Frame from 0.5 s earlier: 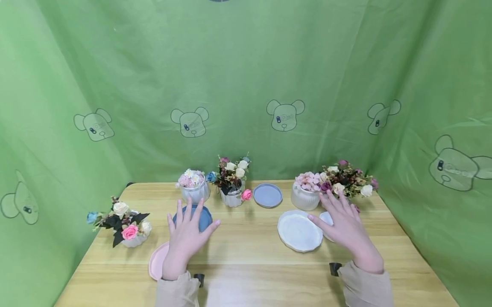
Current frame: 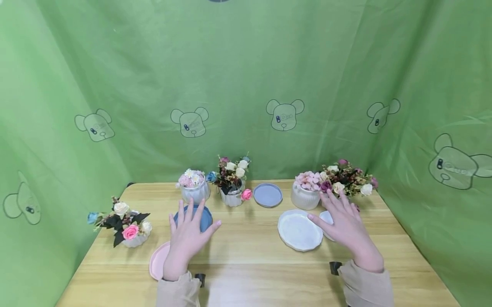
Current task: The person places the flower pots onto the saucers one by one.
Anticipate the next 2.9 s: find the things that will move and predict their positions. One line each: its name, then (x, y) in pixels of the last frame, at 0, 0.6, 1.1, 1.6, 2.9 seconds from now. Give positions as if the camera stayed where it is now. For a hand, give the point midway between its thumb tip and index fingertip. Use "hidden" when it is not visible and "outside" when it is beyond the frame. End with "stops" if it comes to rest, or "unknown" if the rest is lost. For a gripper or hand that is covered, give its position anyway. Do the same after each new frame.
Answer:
left hand: (225, 208) (227, 208) (240, 210) (278, 220) (357, 254)

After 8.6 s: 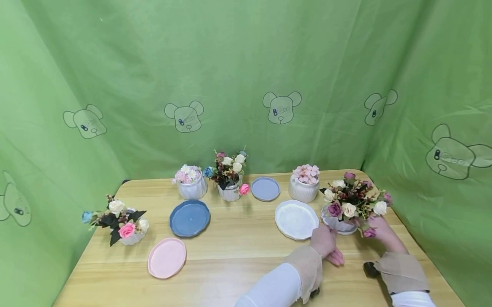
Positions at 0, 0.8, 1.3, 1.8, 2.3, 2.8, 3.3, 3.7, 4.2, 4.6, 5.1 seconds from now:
left hand: (348, 231) (348, 232) (350, 235) (350, 246) (348, 242) (332, 232) (299, 221) (279, 215) (262, 210) (254, 209) (244, 206)

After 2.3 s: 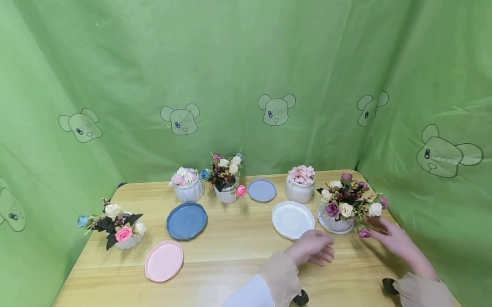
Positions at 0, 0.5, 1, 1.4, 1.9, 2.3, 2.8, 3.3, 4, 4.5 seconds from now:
left hand: (344, 241) (327, 231) (295, 221) (276, 216) (259, 211) (251, 210) (241, 208) (234, 200) (234, 191) (237, 187)
right hand: (377, 223) (384, 227) (380, 238) (358, 250) (322, 243) (304, 229) (293, 209) (287, 195) (284, 189) (286, 190)

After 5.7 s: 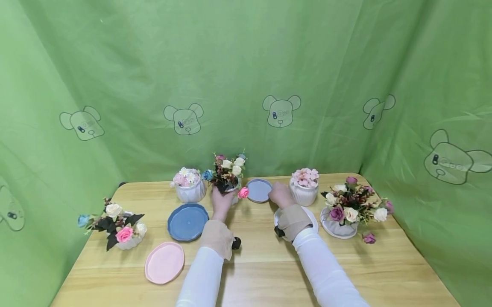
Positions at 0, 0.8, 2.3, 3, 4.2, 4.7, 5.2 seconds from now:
white pot of cream, blue and pink roses: (228, 178) (227, 176) (253, 166) (257, 171) stops
left hand: (241, 183) (241, 182) (266, 173) (270, 177) (272, 179) stops

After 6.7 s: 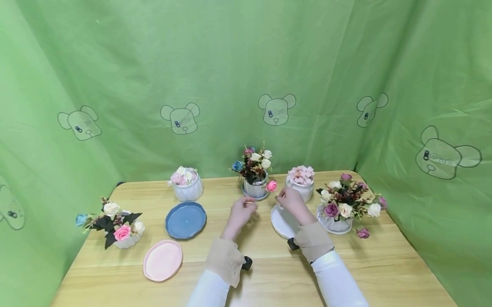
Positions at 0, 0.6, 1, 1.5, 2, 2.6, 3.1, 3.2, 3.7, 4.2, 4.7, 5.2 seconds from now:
large white scalloped saucer: (287, 222) (294, 221) (293, 220) (282, 221) (271, 219) (268, 217) stops
left hand: (270, 202) (286, 219) (281, 221) (267, 219) (258, 216) stops
right hand: (290, 198) (300, 202) (305, 201) (305, 202) (305, 201) (313, 194) (314, 189) (314, 187) (312, 181) (312, 179) (312, 178) (311, 174)

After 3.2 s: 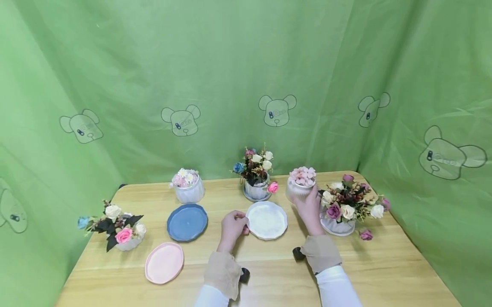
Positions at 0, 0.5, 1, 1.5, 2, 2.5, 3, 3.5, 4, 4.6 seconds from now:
ribbed white pot of pink blossoms: (301, 185) (301, 185) (302, 184) (301, 184) (300, 180) (297, 177) (295, 177) (291, 184) (280, 191) hidden
right hand: (316, 188) (314, 182) (314, 180) (314, 179) (313, 175) (311, 171) (309, 171) (305, 178) (295, 185) unknown

